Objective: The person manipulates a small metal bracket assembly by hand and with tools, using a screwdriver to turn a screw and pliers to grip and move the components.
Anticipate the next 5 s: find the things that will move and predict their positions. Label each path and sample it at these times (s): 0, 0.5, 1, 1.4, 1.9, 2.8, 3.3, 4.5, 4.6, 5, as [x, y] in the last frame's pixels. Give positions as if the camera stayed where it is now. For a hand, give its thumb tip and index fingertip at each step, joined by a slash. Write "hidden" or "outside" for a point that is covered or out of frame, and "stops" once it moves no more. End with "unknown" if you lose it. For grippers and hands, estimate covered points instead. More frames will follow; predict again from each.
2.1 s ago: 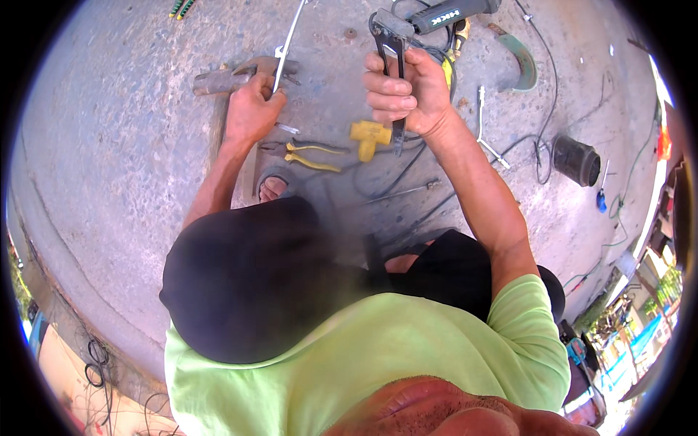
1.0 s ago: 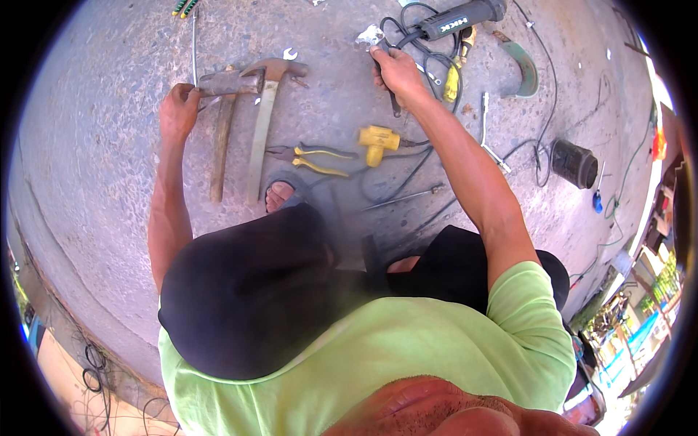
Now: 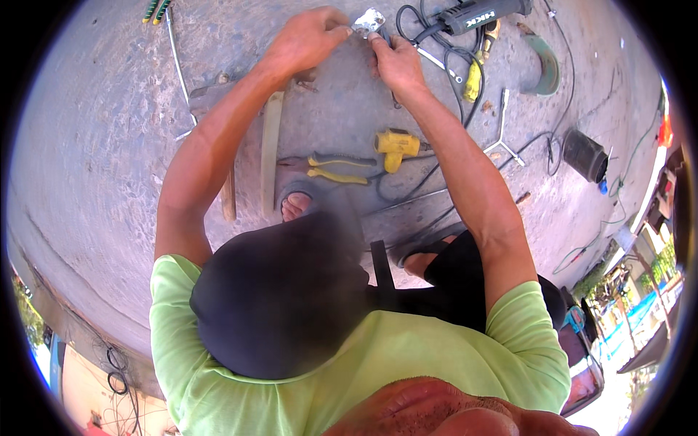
black triangular bracket with silver plate: [377, 35] [394, 41] [388, 36] [387, 36] [381, 46] [383, 48] stops
left hand: [346, 31]/[341, 21] [351, 32]/[348, 23] [361, 26]/[350, 26] [357, 24]/[347, 28] [345, 32]/[339, 26] [346, 18]/[342, 25] [354, 23]/[348, 31] stops
right hand: [372, 36]/[376, 49] [389, 40]/[396, 51] [379, 36]/[392, 44] [379, 39]/[391, 42] [398, 70]/[409, 54] [394, 79]/[405, 55] [393, 86]/[404, 61] stops

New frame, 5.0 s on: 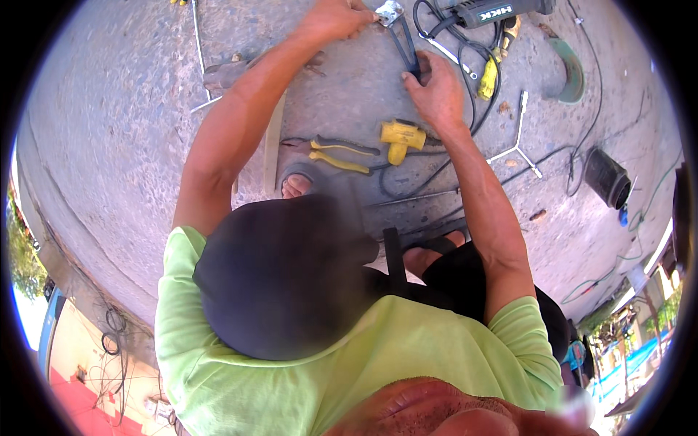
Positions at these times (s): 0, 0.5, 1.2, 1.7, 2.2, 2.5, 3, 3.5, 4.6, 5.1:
black triangular bracket with silver plate: [402, 41] [403, 42] [404, 44] [404, 43] [398, 37] [394, 31] [395, 31] [395, 29] [395, 19] [390, 18]
left hand: [369, 13]/[360, 19] [370, 17]/[364, 23] [368, 16]/[362, 22] [369, 15]/[364, 22] [370, 16]/[363, 22] [370, 16]/[362, 24] [371, 17]/[365, 25] [372, 17]/[365, 25] [371, 16]/[369, 23] [294, 98]/[282, 89]
right hand: [408, 75]/[421, 54] [357, 79]/[359, 63] [318, 73]/[330, 55] [353, 91]/[355, 80] [397, 18]/[400, 11] [399, 18]/[403, 10] [395, 22]/[396, 13] [396, 21]/[397, 12] [392, 22]/[394, 13] [385, 22]/[390, 12]

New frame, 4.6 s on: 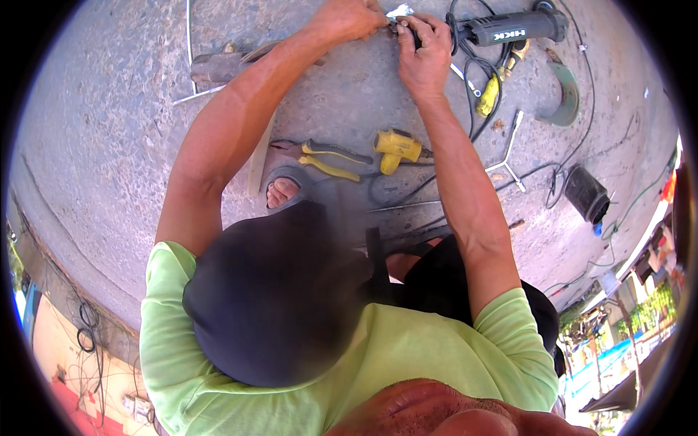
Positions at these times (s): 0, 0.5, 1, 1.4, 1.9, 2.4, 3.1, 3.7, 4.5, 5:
black triangular bracket with silver plate: [404, 24] [399, 22] [400, 22] [401, 22] [399, 24] [401, 28] [402, 25] [387, 55] [358, 68] [348, 67]
claw hammer with pale handle: [266, 131] [266, 131] [275, 97] [333, 63] [332, 67] [341, 60] [306, 60] [275, 94] stops
left hand: [379, 18]/[374, 24] [289, 98]/[276, 87] [277, 122]/[275, 109] [332, 76]/[330, 43] [330, 77]/[332, 47] [341, 74]/[340, 42] [315, 75]/[309, 60] [284, 104]/[284, 97] [351, 96]/[379, 122] [331, 80]/[350, 140]
right hand: [402, 27]/[405, 19] [394, 26]/[401, 17] [393, 28]/[397, 19] [392, 26]/[398, 17] [391, 25]/[397, 17] [395, 25]/[400, 18] [399, 25]/[403, 17] [415, 16]/[378, 7] [408, 22]/[360, 16] [395, 34]/[368, 23]

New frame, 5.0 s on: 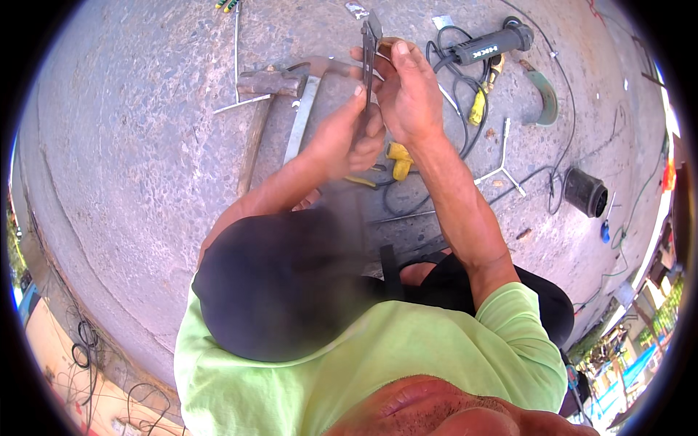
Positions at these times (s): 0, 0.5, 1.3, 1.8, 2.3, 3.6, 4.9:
black triangular bracket with silver plate: [368, 72] [361, 87] [408, 79] [406, 77] [406, 71] stops
claw hammer with pale handle: [303, 113] [303, 113] [303, 113] [303, 113] [304, 108] [333, 75] [337, 82]
left hand: [355, 84]/[369, 129] [353, 85]/[356, 140] [359, 114]/[365, 131] [359, 115]/[361, 128] [305, 126]/[291, 115] [333, 91]/[326, 76] [334, 96]/[326, 80]
right hand: [397, 45]/[379, 42] [371, 71]/[363, 63] [403, 76]/[395, 82] stops

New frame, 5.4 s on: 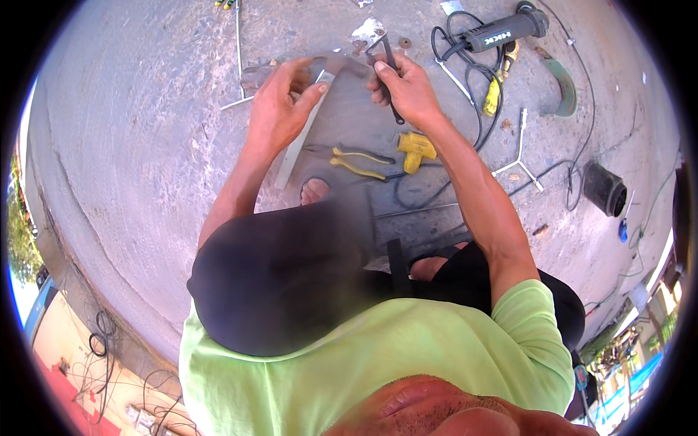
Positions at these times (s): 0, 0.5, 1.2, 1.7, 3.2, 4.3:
black triangular bracket with silver plate: [385, 63] [372, 67] [349, 83] [347, 84] [354, 116] [359, 105]
left hand: [320, 87]/[310, 64] [331, 79]/[327, 75] [321, 77]/[323, 82] [320, 78]/[326, 87] [344, 104]/[346, 108] [354, 116]/[346, 109]
right hand: [377, 65]/[370, 67] [365, 70]/[358, 70] [344, 90]/[331, 92] [342, 92]/[331, 99] [382, 109]/[384, 96] [364, 106]/[370, 95]

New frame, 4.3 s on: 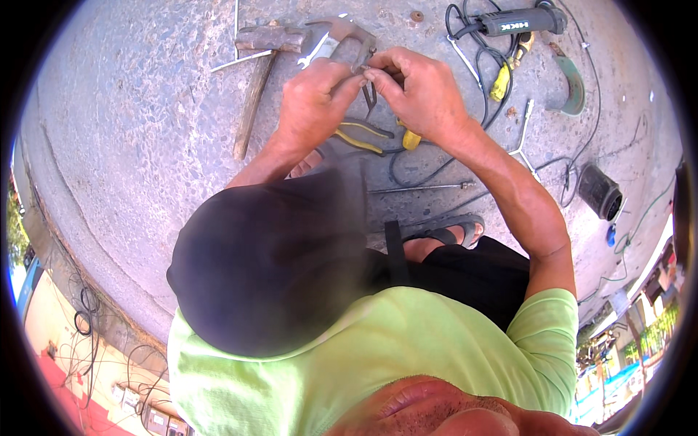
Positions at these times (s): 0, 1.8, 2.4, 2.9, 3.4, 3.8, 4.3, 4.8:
black triangular bracket with silver plate: [365, 72] [368, 60] [364, 55] [379, 61] [370, 58] [356, 71] [365, 61] [373, 59]
left hand: [358, 82]/[351, 74] [362, 86]/[357, 32] [363, 81]/[349, 31] [372, 85]/[366, 32] [363, 80]/[358, 30] [345, 65]/[359, 40] [359, 76]/[360, 36] [363, 81]/[364, 36]
right hand: [372, 73]/[378, 63] [395, 74]/[363, 75] [403, 66]/[353, 51] [406, 59]/[367, 67] [395, 53]/[383, 95] [368, 71]/[368, 71] [380, 68]/[374, 103] [384, 69]/[380, 89]

